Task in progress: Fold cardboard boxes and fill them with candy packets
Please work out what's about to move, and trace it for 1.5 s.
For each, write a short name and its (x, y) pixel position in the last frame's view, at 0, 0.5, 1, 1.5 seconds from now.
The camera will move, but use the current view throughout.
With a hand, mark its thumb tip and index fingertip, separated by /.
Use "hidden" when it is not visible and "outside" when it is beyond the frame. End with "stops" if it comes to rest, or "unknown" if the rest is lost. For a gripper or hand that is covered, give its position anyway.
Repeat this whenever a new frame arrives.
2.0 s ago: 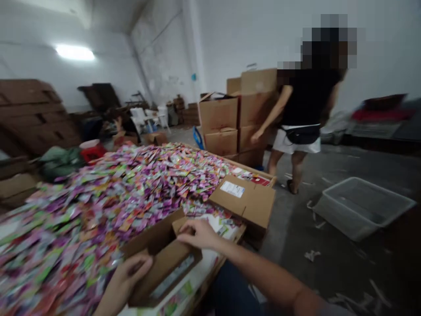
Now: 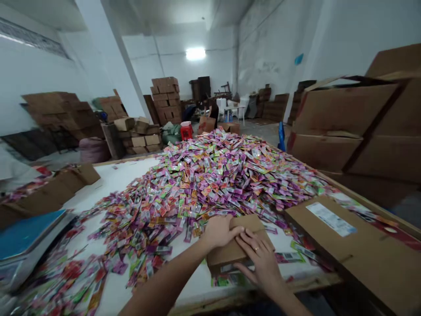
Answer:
small brown cardboard box: (238, 246) (236, 239) (244, 246) (119, 295)
left hand: (243, 226)/(231, 221) (244, 226)/(236, 214) (240, 281)/(251, 224) outside
right hand: (236, 261)/(235, 239) (234, 250)/(233, 239) (242, 265)/(238, 247) (198, 263)/(195, 241)

